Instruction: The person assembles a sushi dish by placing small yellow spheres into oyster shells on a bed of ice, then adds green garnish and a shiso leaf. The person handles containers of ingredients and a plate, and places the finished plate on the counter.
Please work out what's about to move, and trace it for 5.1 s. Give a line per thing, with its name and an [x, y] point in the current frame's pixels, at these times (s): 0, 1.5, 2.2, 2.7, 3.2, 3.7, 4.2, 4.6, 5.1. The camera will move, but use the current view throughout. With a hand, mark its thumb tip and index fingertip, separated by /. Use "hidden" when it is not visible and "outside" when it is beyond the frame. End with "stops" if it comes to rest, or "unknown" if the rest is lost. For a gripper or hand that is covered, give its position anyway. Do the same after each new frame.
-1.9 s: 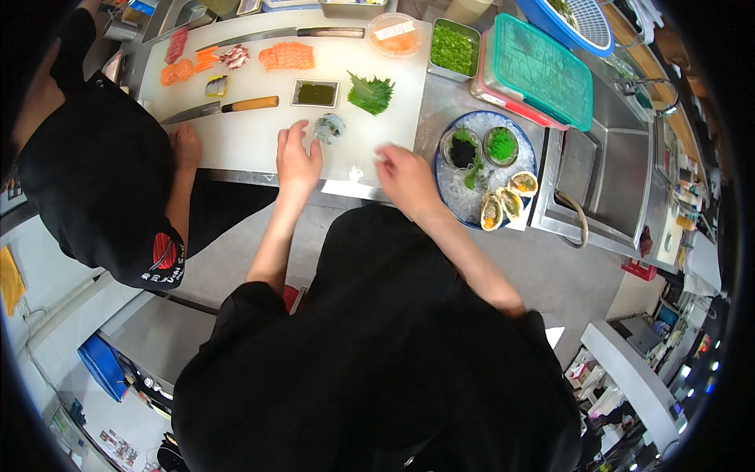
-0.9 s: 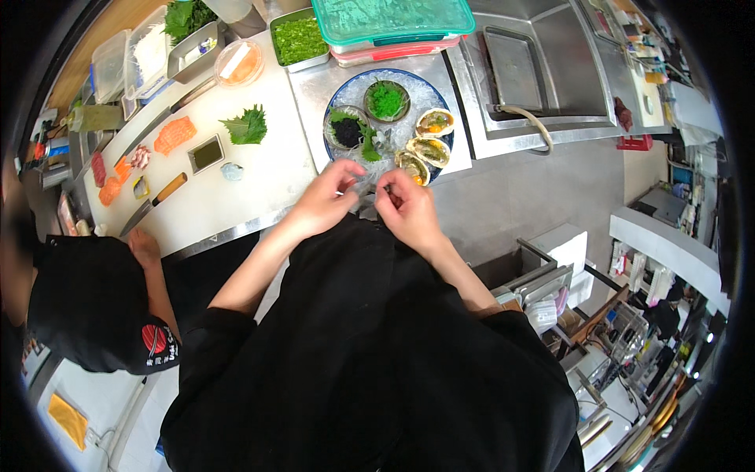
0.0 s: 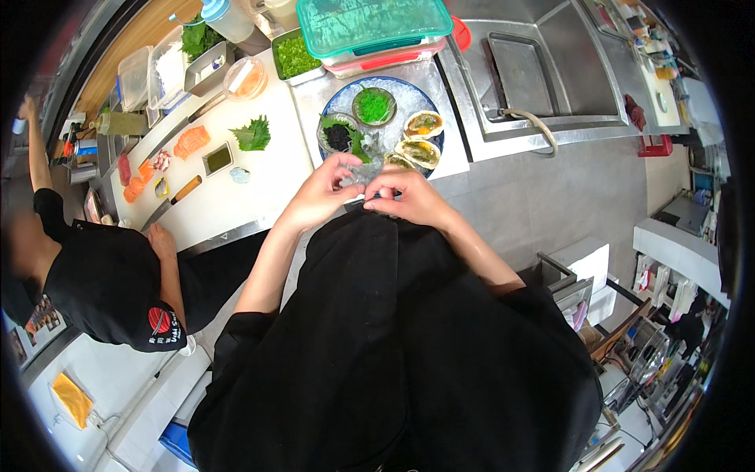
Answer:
gray raw shrimp piece: [357, 177] [367, 156] [367, 156] [367, 156] [367, 156] [367, 156] hidden hidden hidden
gray raw shrimp piece: [241, 176] [248, 176] [262, 176] [291, 154] [280, 156] [313, 180] [374, 167] [366, 167] [366, 167]
left hand: [361, 191]/[359, 164] [250, 184]/[241, 181] [249, 180]/[262, 175] [286, 164]/[288, 155] [280, 156]/[281, 149] [314, 180]/[316, 171] [370, 167]/[375, 152] [275, 195]/[287, 175] [268, 190]/[271, 173]
right hand: [372, 203]/[374, 194] [280, 175]/[281, 169] [270, 184]/[269, 176] [291, 156]/[294, 162] [285, 171]/[290, 165] [322, 182]/[325, 181] [380, 181]/[388, 174] [405, 187]/[413, 182] [416, 137]/[416, 133]

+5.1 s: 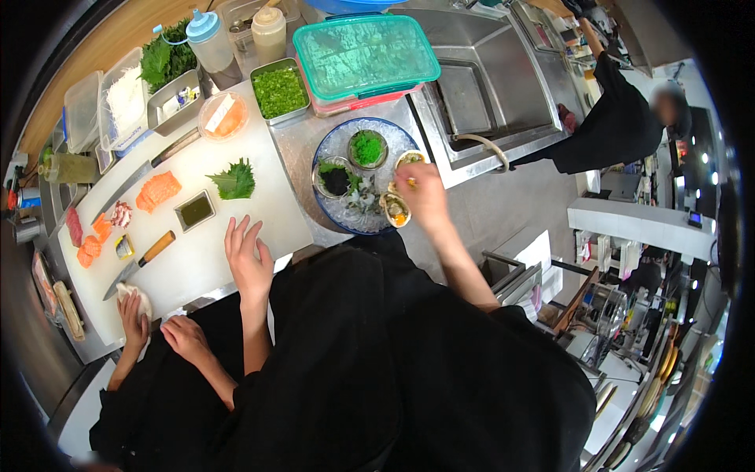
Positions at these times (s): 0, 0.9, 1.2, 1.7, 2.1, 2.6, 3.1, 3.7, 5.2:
green sea grape strands: hidden hidden outside [396, 40] outside outside [393, 113] [389, 156] hidden
left hand: [255, 240]/[258, 222] [317, 281]/[307, 274] [325, 256]/[317, 253] [355, 219]/[350, 211] [345, 233]/[337, 226] [345, 250]/[335, 246] [380, 200]/[359, 192] [385, 173]/[384, 164] [322, 287]/[308, 282]
right hand: [402, 177]/[402, 173] outside outside [403, 19]/[396, 13] outside outside [405, 97]/[400, 91] [397, 153]/[389, 144] [250, 115]/[259, 123]

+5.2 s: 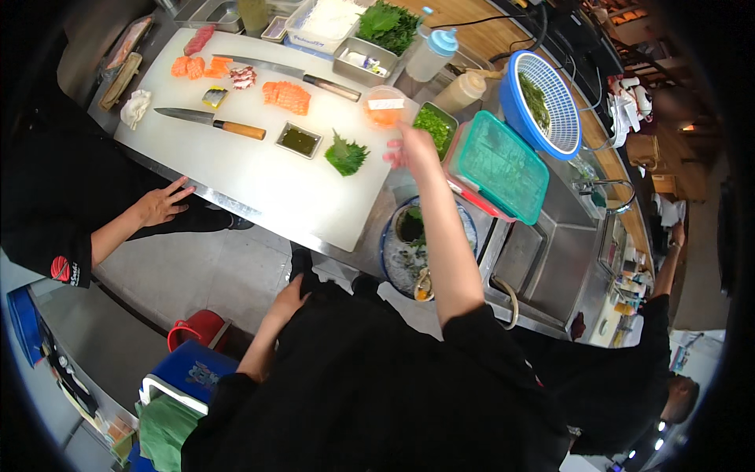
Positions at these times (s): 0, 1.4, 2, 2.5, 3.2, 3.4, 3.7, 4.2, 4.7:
clear round tub of orange roe: [385, 109] [418, 293] [402, 273] [403, 280] [364, 285] [372, 287] [359, 300] [423, 305] [441, 297]
left hand: [311, 290]/[302, 276] [319, 217]/[324, 207] [383, 235]/[407, 245] [402, 244]/[416, 253] [335, 267]/[356, 256] [343, 269]/[365, 259] [327, 279]/[353, 273] [401, 276]/[421, 277] [418, 273]/[442, 272]
right hand: [399, 127]/[395, 138] [434, 284]/[435, 266] [407, 276]/[413, 259] [388, 290]/[386, 283] [460, 288]/[460, 283] [454, 276]/[455, 270] [478, 267]/[476, 261] [425, 320]/[431, 311] [525, 278]/[530, 277]

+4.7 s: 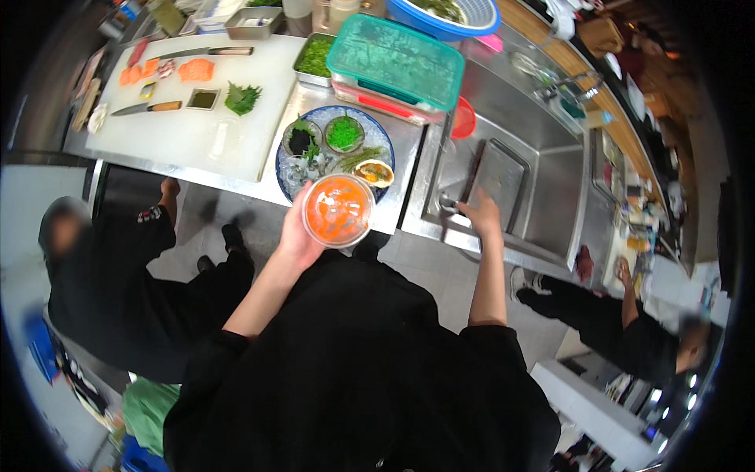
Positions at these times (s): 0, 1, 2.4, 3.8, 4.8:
blue-rimmed plate of ice and oysters: [335, 159] [335, 159] [335, 159] [447, 207] [641, 122]
clear round tub of orange roe: [339, 210] [391, 157] [261, 63] stops
clear round lid with white label: [224, 142] hidden [265, 60] [259, 52] [259, 52]
left hand: [303, 187]/[338, 183] [220, 185]/[218, 184] [238, 60]/[250, 64] [373, 186]/[372, 165] [473, 256]/[468, 247]
right hand: [480, 189]/[489, 189] [397, 145]/[393, 134] [369, 97]/[359, 100] [469, 267]/[464, 236] [630, 143]/[625, 135]

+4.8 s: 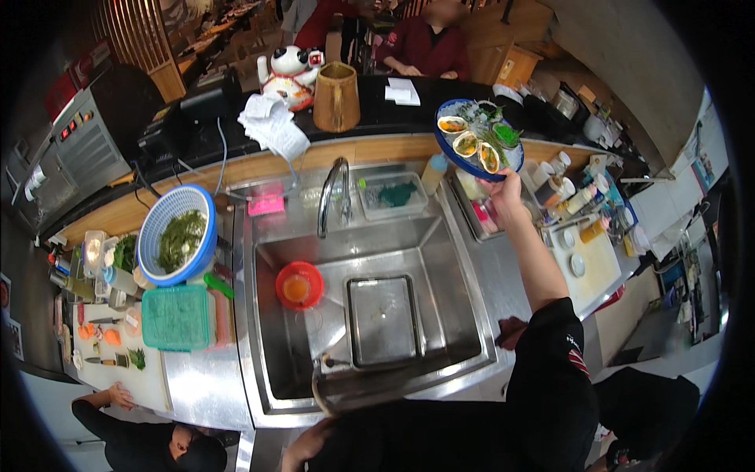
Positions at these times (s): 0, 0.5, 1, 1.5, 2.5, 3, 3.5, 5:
blue-rimmed plate of ice and oysters: [479, 139] [464, 106] [459, 95] stops
white paper order ticket: hidden hidden hidden [36, 180] [36, 180] [36, 180] [36, 180] [289, 99]
left hand: [333, 431]/[336, 419] [313, 426]/[318, 413] [328, 411]/[329, 402] [303, 412]/[300, 404] [255, 455]/[252, 452] [153, 395]/[165, 400] [59, 162]/[49, 163] [176, 407]/[176, 397]
right hand: [497, 169]/[487, 166] [480, 124]/[471, 123] [474, 121]/[464, 124] [323, 349]/[319, 348] [267, 354]/[263, 346] [270, 352]/[269, 348] [306, 384]/[315, 378] [266, 111]/[266, 97]

